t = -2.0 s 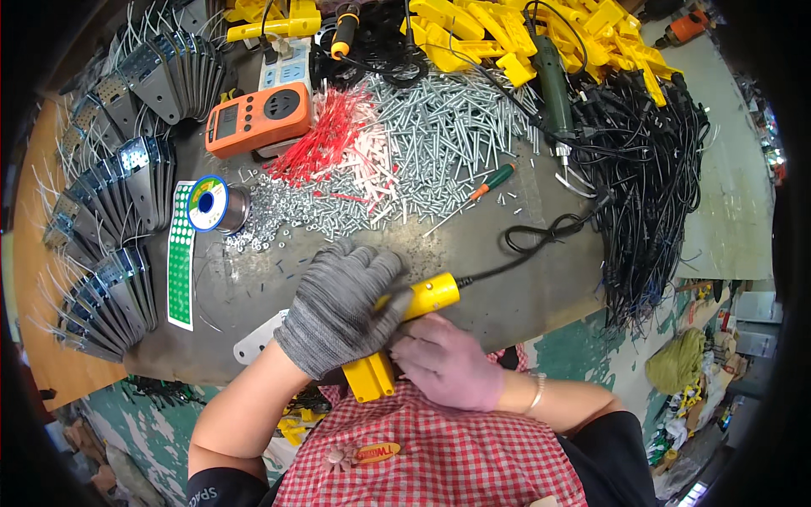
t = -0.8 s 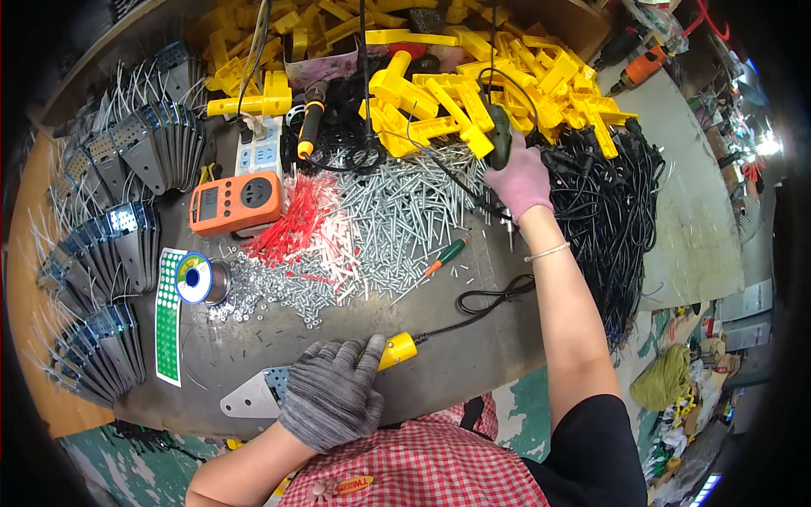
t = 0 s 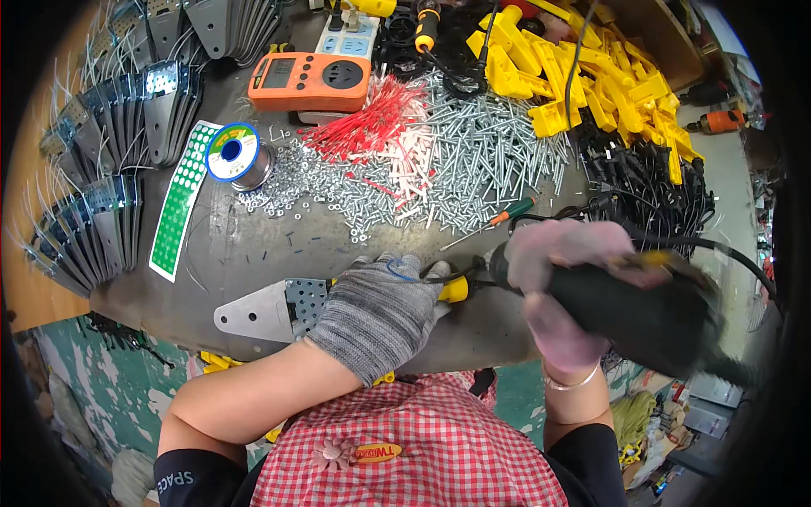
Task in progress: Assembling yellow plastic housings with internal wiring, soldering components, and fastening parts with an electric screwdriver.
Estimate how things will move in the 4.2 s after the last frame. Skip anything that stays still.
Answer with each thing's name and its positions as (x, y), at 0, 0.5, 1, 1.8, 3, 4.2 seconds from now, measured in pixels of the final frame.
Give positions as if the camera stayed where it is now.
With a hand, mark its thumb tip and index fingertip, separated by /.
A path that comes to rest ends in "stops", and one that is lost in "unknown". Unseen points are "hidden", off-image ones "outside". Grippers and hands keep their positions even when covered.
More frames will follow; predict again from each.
yellow pipe welder with metal plate and cord: (380, 302) (375, 300) (375, 297) (361, 286) (375, 307) (375, 322)
dark green electric screwdriver: (615, 304) (589, 307) (586, 356) outside (471, 493) (442, 310)
black power cord with stripped ends: (469, 269) (458, 268) (499, 249) (487, 251) (434, 237) (434, 237)
left hand: (442, 306)/(436, 277) (441, 307)/(433, 279) (442, 304)/(434, 279) (438, 288)/(437, 264) (375, 309)/(362, 256) (355, 311)/(345, 279)
right hand: (512, 324)/(546, 252) (494, 325)/(528, 271) (481, 346)/(508, 310) (403, 480)/(410, 473) (389, 469)/(375, 448) (429, 350)/(413, 201)

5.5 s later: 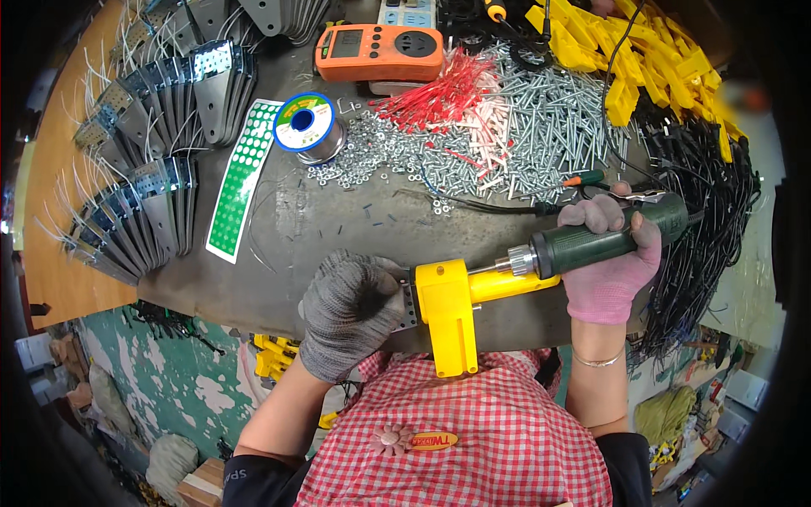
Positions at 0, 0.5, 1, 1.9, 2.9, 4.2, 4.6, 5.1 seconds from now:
yellow pipe welder with metal plate and cord: (446, 302) (448, 301) (447, 302) (447, 300) (431, 300) stops
dark green electric screwdriver: (602, 241) (605, 239) (604, 243) (605, 242) (606, 279) (600, 288) stops
left hand: (392, 292)/(379, 286) (400, 297)/(385, 289) (398, 295)/(386, 292) (397, 295)/(385, 286) (348, 209)/(343, 204) (391, 332)/(389, 319) stops
right hand: (644, 221)/(630, 196) (647, 224)/(632, 192) (650, 224)/(634, 188) (650, 231)/(636, 199) (659, 270)/(642, 236) (650, 287)/(636, 253) (650, 281)/(635, 244) (646, 285)/(633, 252)

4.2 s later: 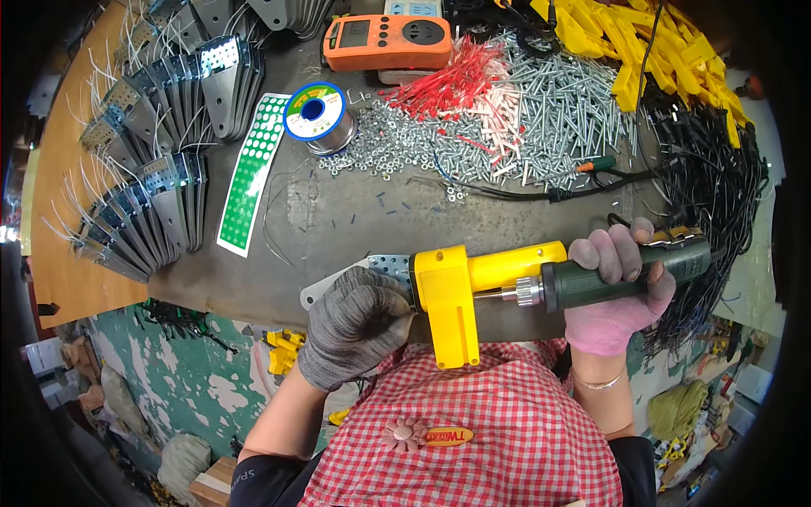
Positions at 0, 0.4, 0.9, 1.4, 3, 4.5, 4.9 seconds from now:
yellow pipe welder with metal plate and cord: (445, 289) (448, 288) (448, 288) (444, 289) (303, 267) stops
dark green electric screwdriver: (617, 273) (617, 270) (617, 273) (617, 270) (685, 229) stops
left hand: (407, 322)/(405, 308) (408, 321)/(406, 312) (410, 320)/(407, 313) (408, 319)/(407, 313) (276, 254)/(266, 230) (266, 193)/(263, 177) (266, 194)/(264, 175)
right hand: (667, 269)/(651, 235) (666, 263)/(650, 227) (663, 268)/(648, 234) (662, 266)/(646, 232) (498, 120)/(492, 96) (266, 174)/(266, 168) (271, 176)/(270, 168)

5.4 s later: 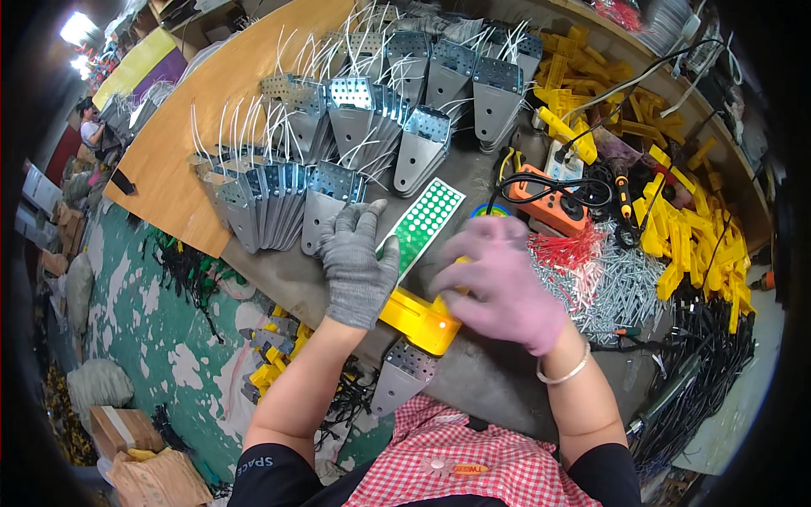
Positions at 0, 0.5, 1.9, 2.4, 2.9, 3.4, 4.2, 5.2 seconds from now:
yellow pipe welder with metal plate and cord: (422, 323) (412, 307) hidden hidden hidden hidden hidden hidden
thin white cable with metal plug: hidden hidden (667, 477) (660, 489) (651, 482) (643, 475) hidden (636, 477)
left hand: (389, 237)/(382, 205) (450, 306)/(465, 243) (345, 394)/(347, 379) (372, 360)/(377, 340) (371, 349)/(372, 328) (406, 342)/(411, 323) (512, 327)/(513, 317) (371, 363)/(367, 346)
right hand: (459, 296)/(456, 290) (584, 197)/(590, 188) (648, 419)/(636, 441) (640, 441)/(648, 415) unknown

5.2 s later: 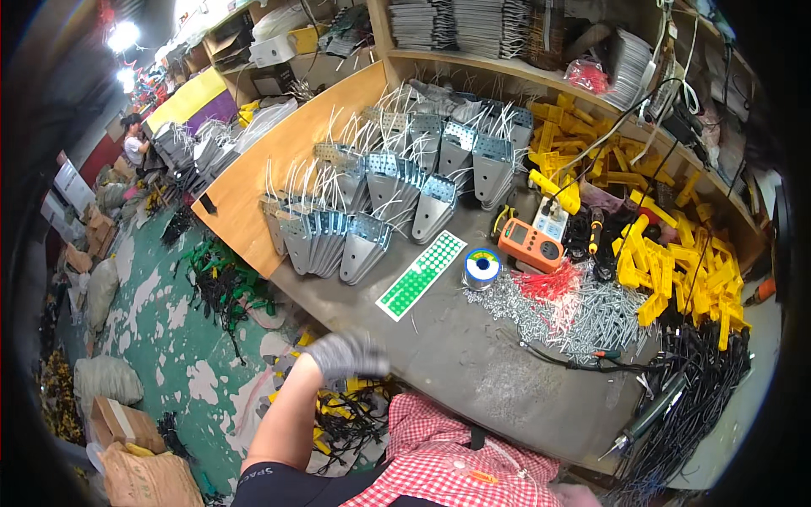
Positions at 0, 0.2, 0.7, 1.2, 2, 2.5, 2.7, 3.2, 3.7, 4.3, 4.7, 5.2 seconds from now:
metal heating plate with white wires: (362, 246) (349, 246) (364, 261) (409, 261) (518, 367) (517, 366) (506, 367) (534, 384) stops
yellow T-shaped plastic housing: hidden hidden (655, 266) (655, 266) (655, 266) (655, 266) (655, 266) (661, 276) (557, 323) (539, 335) (555, 342) (576, 347)
yellow T-shaped plastic housing: (654, 304) (654, 304) (654, 304) (654, 304) (654, 304) (654, 304) (654, 304) (659, 300) (624, 314) (654, 290) stops
left hand: (381, 368)/(379, 357) (369, 277)/(346, 255) (355, 289)/(335, 271) (414, 294)/(406, 273) (550, 388)/(548, 376) (553, 405)/(564, 361) (541, 400)/(548, 375) (561, 368)/(584, 319) (543, 339)/(545, 315) (540, 351)/(540, 328) (548, 356)/(551, 335) (558, 366)/(555, 343)
right hand: (552, 494)/(547, 489) (582, 463)/(585, 462) (617, 317)/(617, 315) (655, 317)/(658, 316) (577, 407)/(582, 399) (560, 381)/(570, 366) (613, 328)/(617, 323) (663, 288)/(675, 291) (627, 329)/(638, 314) (616, 333)/(619, 337) (615, 336)/(618, 338) (592, 356)/(597, 343)

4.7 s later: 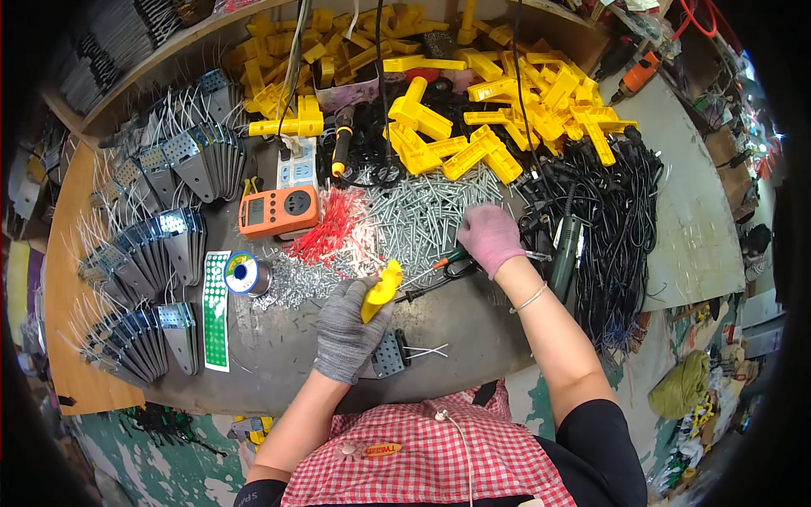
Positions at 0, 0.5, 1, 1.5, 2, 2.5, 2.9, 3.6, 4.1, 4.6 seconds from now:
thin white cable with metal plug: (466, 450) (466, 450) (466, 450) (466, 450) (466, 450) (469, 467) (442, 482) outside stops
metal heating plate with white wires: (383, 356) (383, 356) (383, 356) (383, 356) (364, 359) (366, 361) (366, 367) (362, 359) stops
yellow T-shaped plastic housing: (381, 292) (402, 291) (389, 288) (385, 294) (456, 287) (461, 290) (461, 290) (461, 284) (438, 314) (424, 329)
long silver screws: hidden hidden (411, 300) (424, 307) (433, 313) (438, 319) (438, 319) (440, 315) (414, 347) (407, 360)
left hand: (389, 306)/(374, 283) (404, 313)/(386, 289) (400, 316)/(381, 291) (395, 320)/(373, 292) (416, 373)/(406, 309) (407, 375)/(401, 331) (420, 482)/(421, 462) (410, 370)/(406, 326) (413, 372)/(402, 316) (413, 375)/(402, 318)
right hand: (464, 226)/(470, 224) (431, 287)/(426, 271) (426, 299)/(422, 295) (413, 316)/(401, 302) (488, 311)/(485, 293) (477, 445)/(455, 437) (490, 457)/(475, 454) (491, 301)/(488, 278) (469, 331)/(462, 305) (458, 350)/(452, 331)

